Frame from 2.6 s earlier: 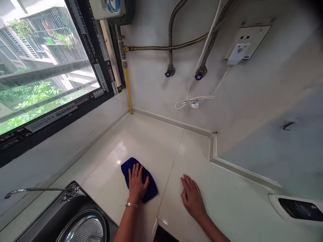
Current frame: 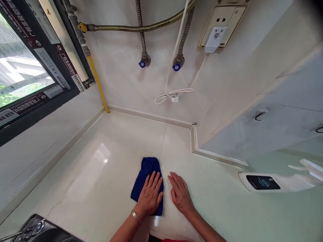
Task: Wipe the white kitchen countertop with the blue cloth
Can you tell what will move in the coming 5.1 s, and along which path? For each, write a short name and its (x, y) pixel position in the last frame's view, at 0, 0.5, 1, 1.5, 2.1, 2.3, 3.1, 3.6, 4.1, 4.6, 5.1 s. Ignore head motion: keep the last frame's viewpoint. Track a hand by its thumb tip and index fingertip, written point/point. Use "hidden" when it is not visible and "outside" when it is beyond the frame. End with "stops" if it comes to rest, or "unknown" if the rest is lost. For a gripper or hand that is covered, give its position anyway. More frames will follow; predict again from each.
blue cloth: (148, 186) (153, 153) (119, 141) (74, 173) (77, 202) (90, 204) (144, 199) (154, 173) (152, 155) (137, 143) (98, 158)
left hand: (161, 193)/(164, 178) (162, 156)/(164, 148) (128, 140)/(127, 135) (86, 163)/(81, 159) (89, 192)/(83, 185) (102, 197)/(96, 188) (155, 203)/(158, 188) (162, 174)/(164, 162) (160, 156)/(162, 148) (144, 143)/(145, 137) (107, 152)/(104, 147)

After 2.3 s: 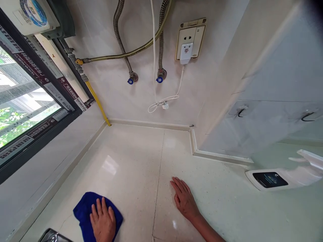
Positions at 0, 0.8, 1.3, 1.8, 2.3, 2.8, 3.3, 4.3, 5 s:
blue cloth: (97, 216) (148, 208) (156, 180) (154, 162) (138, 152) (103, 170) (96, 201) (167, 199) (169, 164)
left hand: (108, 209)/(102, 200) (159, 211)/(160, 196) (164, 180)/(165, 168) (161, 162)/(162, 154) (145, 151)/(145, 145) (111, 163)/(108, 159) (105, 190)/(100, 184) (176, 215)/(184, 198) (178, 168)/(181, 158)
right hand: (179, 194)/(171, 182) (179, 194)/(171, 182) (179, 194)/(171, 181) (180, 195)/(171, 181) (180, 195)/(171, 181) (180, 194)/(171, 181) (188, 185)/(184, 175) (197, 173)/(196, 163) (198, 173)/(196, 163)

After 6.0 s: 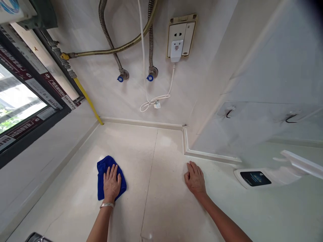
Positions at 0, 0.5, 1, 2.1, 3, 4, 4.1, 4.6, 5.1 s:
blue cloth: (111, 178) (103, 222) (116, 232) (167, 201) (157, 147) (119, 186) (121, 195) (157, 208) (179, 201)
left hand: (119, 174)/(117, 166) (113, 218)/(110, 203) outside/(130, 228) (180, 211)/(182, 192) (165, 149)/(166, 141) (127, 178)/(122, 170) (129, 187)/(124, 177) (164, 223)/(171, 204) (195, 230)/(201, 209)

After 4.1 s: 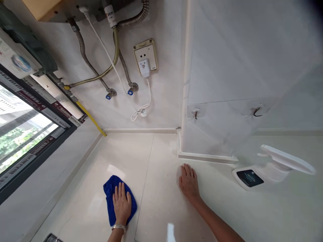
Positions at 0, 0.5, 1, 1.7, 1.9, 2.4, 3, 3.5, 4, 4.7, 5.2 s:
blue cloth: (119, 200) (153, 214) (175, 206) (175, 189) (171, 177) (163, 155) (147, 147) (130, 158) (124, 184) (147, 207) (172, 202)
left hand: (127, 193)/(123, 184) (161, 230)/(166, 209) (191, 237)/(197, 215) (188, 199)/(191, 183) (184, 183)/(186, 170) (173, 156)/(172, 147) (154, 146)/(154, 140) (137, 156)/(136, 150) (134, 181)/(132, 171) (156, 226)/(165, 212) (185, 217)/(190, 201)
right hand: (183, 177)/(181, 166) (183, 177)/(181, 166) (185, 176)/(181, 167) (208, 219)/(200, 204) stops

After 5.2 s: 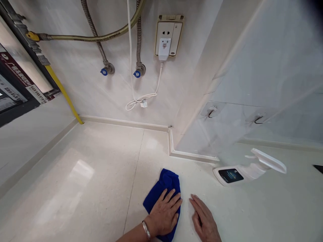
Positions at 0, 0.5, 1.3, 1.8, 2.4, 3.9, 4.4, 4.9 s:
blue cloth: (164, 202) (162, 176) (147, 152) (126, 154) (119, 176) (162, 205) (176, 211) (192, 186)
left hand: (177, 217)/(183, 200) (174, 182)/(179, 172) (157, 153)/(158, 146) (135, 153)/(135, 146) (129, 172)/(128, 163) (124, 187)/(124, 175) (105, 178)/(100, 170) (106, 178)/(100, 170)
right hand: (195, 214)/(191, 200) (196, 213)/(191, 199) (197, 212)/(192, 199) (197, 212)/(192, 200) (196, 213)/(191, 200) (160, 202)/(158, 191) (178, 214)/(179, 198) (192, 186)/(196, 175)

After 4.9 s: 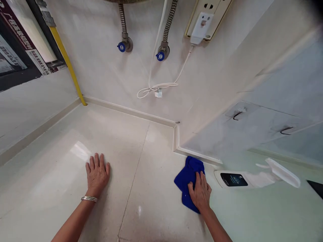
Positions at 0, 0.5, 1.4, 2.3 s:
blue cloth: (191, 183) (178, 173) (213, 229) (193, 175)
right hand: (192, 183)/(197, 173) (176, 171)/(181, 161) (216, 236)/(208, 214) (190, 171)/(198, 163)

